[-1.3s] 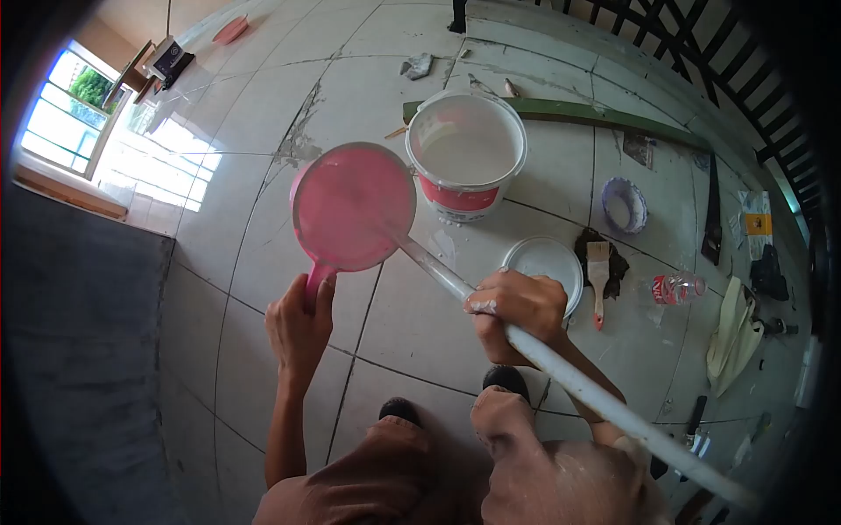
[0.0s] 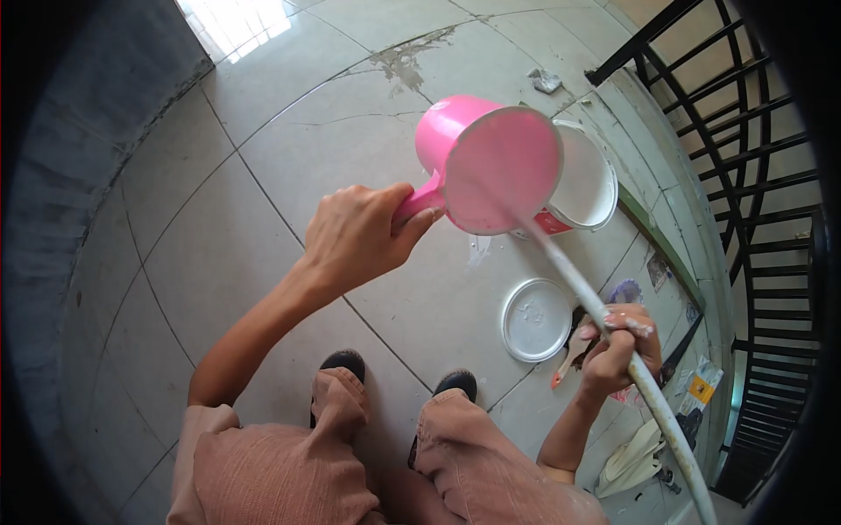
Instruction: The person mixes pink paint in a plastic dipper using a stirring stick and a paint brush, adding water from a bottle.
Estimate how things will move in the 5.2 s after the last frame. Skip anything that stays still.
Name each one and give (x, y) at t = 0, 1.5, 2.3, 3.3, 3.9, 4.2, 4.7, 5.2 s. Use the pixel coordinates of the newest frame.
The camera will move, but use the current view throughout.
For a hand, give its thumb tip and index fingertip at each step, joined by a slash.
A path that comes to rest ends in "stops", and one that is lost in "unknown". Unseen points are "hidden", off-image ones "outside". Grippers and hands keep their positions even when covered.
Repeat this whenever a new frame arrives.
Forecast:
pink plastic dipper: (489, 165) (467, 183) (475, 182) (470, 193) (451, 230) (441, 262) (450, 274) (452, 262)
long white stirring stick: (615, 333) (599, 346) (570, 368) (591, 338) (586, 371) (604, 368) stops
left hand: (432, 214)/(399, 218) (412, 223)/(380, 234) (424, 237)/(391, 234) (417, 239)/(382, 246) (407, 263)/(380, 273) (401, 281)/(377, 298) (411, 297)/(384, 320) (413, 287)/(388, 309)
right hand: (618, 329)/(609, 322) (624, 363)/(616, 362) (566, 348)/(561, 348) (618, 361)/(610, 361) (584, 354)/(574, 353) (586, 340)/(575, 344) (592, 336)/(583, 341) (580, 341)/(568, 343)

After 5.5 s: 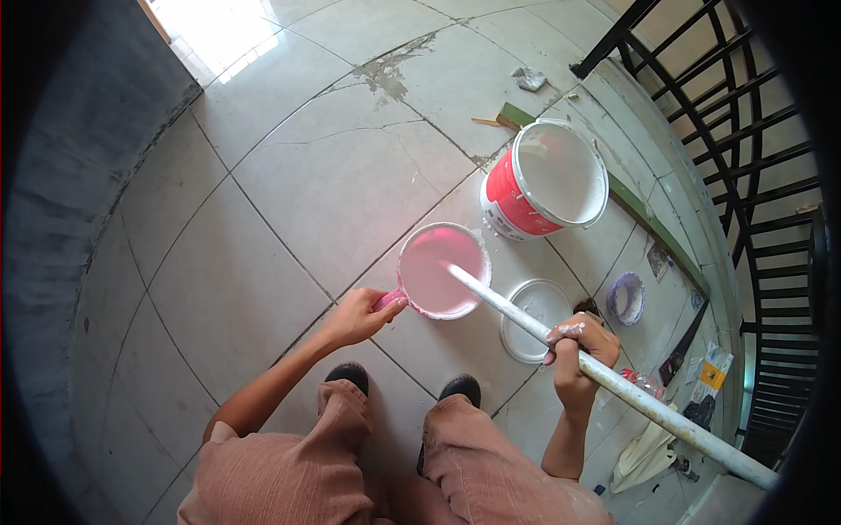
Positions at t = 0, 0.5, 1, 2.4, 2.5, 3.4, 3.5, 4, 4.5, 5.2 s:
long white stirring stick: (599, 371) (633, 268) (441, 18) (350, 61) (355, 74) (391, 66) (391, 66) (377, 59) (364, 53) (434, 70)
clear plastic water bottle with red label: (641, 382) (641, 382) (641, 382) (492, 327) (486, 325) (484, 320) (485, 321) (492, 322) (639, 376) (636, 383)
left hand: (408, 300)/(386, 320) (530, 302)/(562, 168) (524, 136)/(520, 107) (439, 130)/(437, 102) (437, 133)/(435, 104) (464, 136)/(451, 115) (464, 136)/(451, 115) (459, 140)/(453, 117) (449, 133)/(459, 118) (503, 170)/(502, 139)
right hand: (566, 336)/(554, 340) (526, 254)/(523, 257) (545, 299)/(591, 246) (475, 345)/(501, 302) (473, 346)/(494, 302) (484, 352)/(498, 304) (485, 354)/(500, 305) (478, 347)/(498, 301) (620, 363)/(646, 367) (622, 370)/(645, 381)

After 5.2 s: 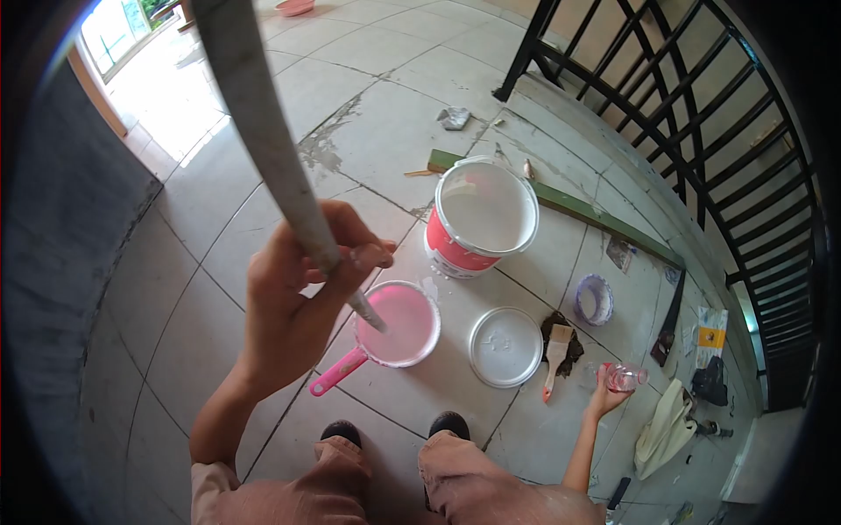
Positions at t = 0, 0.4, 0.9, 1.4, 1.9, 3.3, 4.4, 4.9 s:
pink plastic dipper: (396, 325) (396, 325) (396, 325) (394, 327) (379, 323) (381, 323) (380, 321) (379, 314)
long white stirring stick: (296, 197) (415, 189) (558, 380) (539, 407) (527, 427) (532, 415) (521, 418) (541, 410)
left hand: (365, 255)/(359, 232) (427, 273)/(424, 246) (371, 313)/(351, 259) (378, 366)/(371, 377) (368, 369)/(356, 370) (369, 367)/(355, 371) (365, 368)/(357, 365) (371, 367)/(359, 363)
right hand: (605, 368)/(632, 371) (606, 366)/(629, 346) (468, 355)/(464, 354) (435, 373)/(436, 373) (447, 388)/(437, 379) (469, 368)/(460, 364) (467, 371)/(457, 366) (476, 370)/(463, 370)

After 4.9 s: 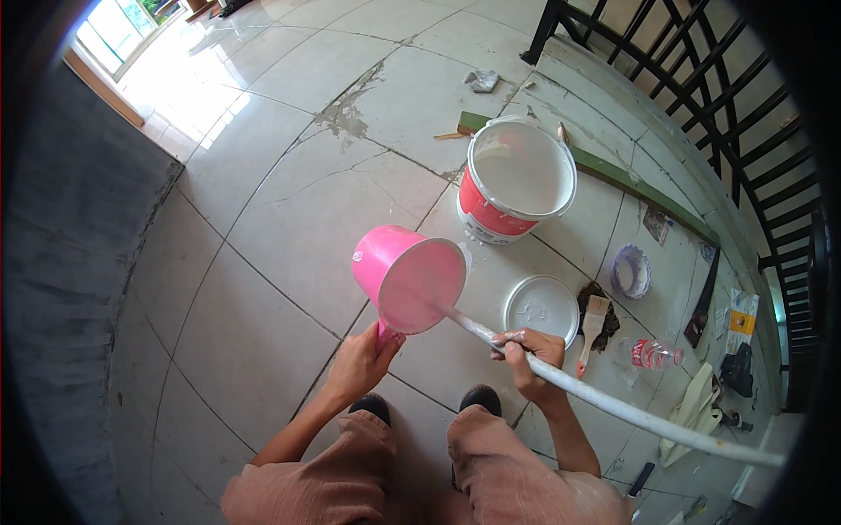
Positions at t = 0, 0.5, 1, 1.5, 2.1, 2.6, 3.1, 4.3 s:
pink plastic dipper: (410, 281) (409, 278) (415, 282) (415, 282) (415, 285) (417, 286) (414, 288) (436, 291)
long white stirring stick: (578, 388) (565, 411) (559, 389) (565, 381) (570, 390) (583, 379) (570, 379) (587, 452)
left hand: (401, 337)/(388, 334) (401, 333)/(388, 332) (404, 338)/(391, 335) (405, 337)/(391, 335) (404, 338)/(390, 338) (401, 340)/(392, 333) (402, 341)/(391, 337) (415, 339)/(404, 343)
right hand: (512, 342)/(499, 341) (495, 365)/(483, 360) (517, 343)/(509, 338) (509, 348)/(493, 348) (515, 351)/(503, 352) (530, 334)/(518, 333) (504, 346)/(489, 350) (530, 363)/(522, 358)

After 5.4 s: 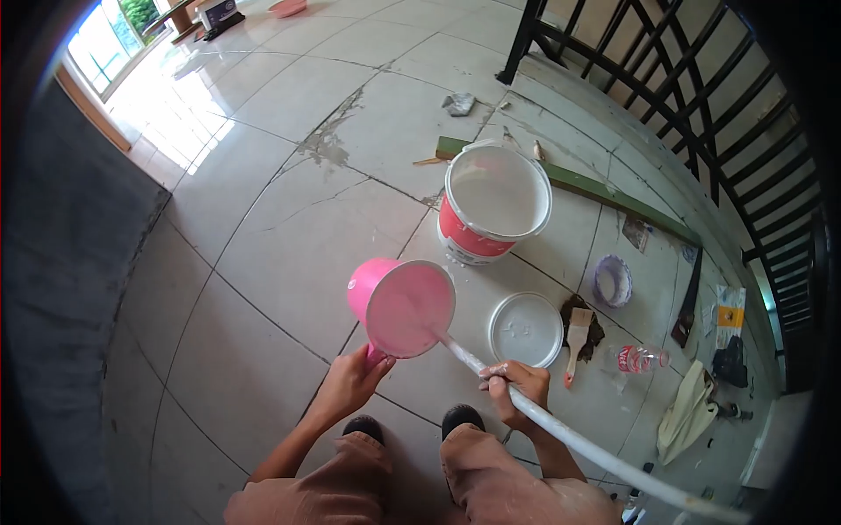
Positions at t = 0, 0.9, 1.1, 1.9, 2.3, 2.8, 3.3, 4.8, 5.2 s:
long white stirring stick: (552, 425) (543, 407) (546, 386) (547, 386) (527, 391) (558, 385) (546, 413) (549, 417) (556, 392)
left hand: (389, 360)/(380, 352) (388, 364)/(374, 363) (382, 362)/(369, 365) (386, 362)/(371, 366) (389, 365)/(374, 367) (388, 366)/(374, 366) (385, 361)/(371, 358) (391, 363)/(377, 366) (391, 363)/(377, 365)
right hand: (497, 376)/(488, 376) (484, 378)/(472, 381) (493, 362)/(481, 367) (497, 364)/(486, 367) (500, 365)/(489, 365) (501, 364)/(489, 370) (490, 378)/(479, 382) (500, 370)/(492, 370) (501, 368)/(490, 373)

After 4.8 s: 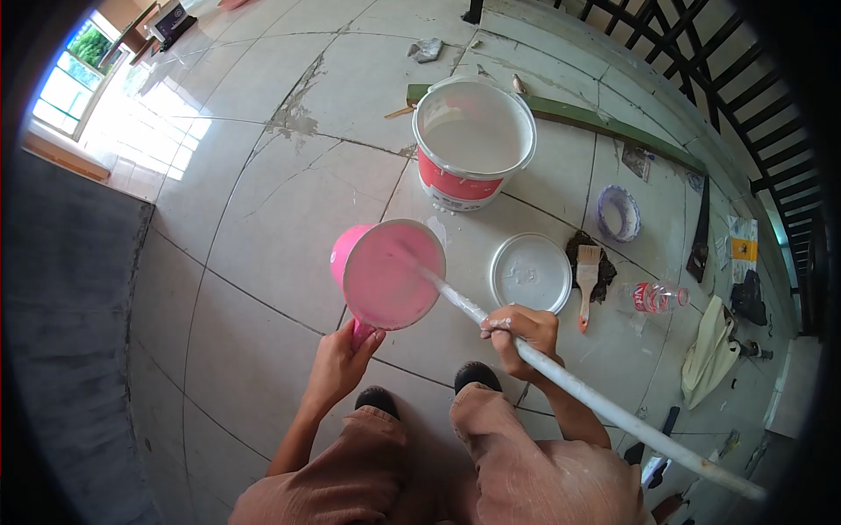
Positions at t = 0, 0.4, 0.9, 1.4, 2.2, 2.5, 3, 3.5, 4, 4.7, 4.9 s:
pink plastic dipper: (389, 274) (386, 275) (386, 274) (390, 280) (387, 280) (383, 272) (381, 270) (380, 268) (370, 266) (373, 272) (377, 273)
long white stirring stick: (559, 375) (564, 345) (569, 375) (577, 346) (575, 346) (566, 360) (559, 377) (553, 376) (554, 383) (564, 364) (573, 357)
left hand: (380, 331)/(368, 336) (380, 332)/(368, 335) (379, 330)/(365, 335) (381, 334)/(366, 341) (378, 334)/(364, 339) (377, 331)/(366, 331) (369, 330)/(360, 331) (366, 329)/(358, 332) (360, 327)/(349, 330) (364, 331)/(351, 332) (366, 332)/(356, 334)
right hand: (498, 326)/(489, 327) (499, 323)/(487, 331) (501, 326)/(491, 332) (504, 321)/(492, 328) (499, 322)/(486, 329) (499, 314)/(490, 316) (494, 322)/(485, 325) (483, 340)/(472, 347) (490, 325)/(478, 328) (486, 332)/(474, 340) (501, 315)/(490, 316)

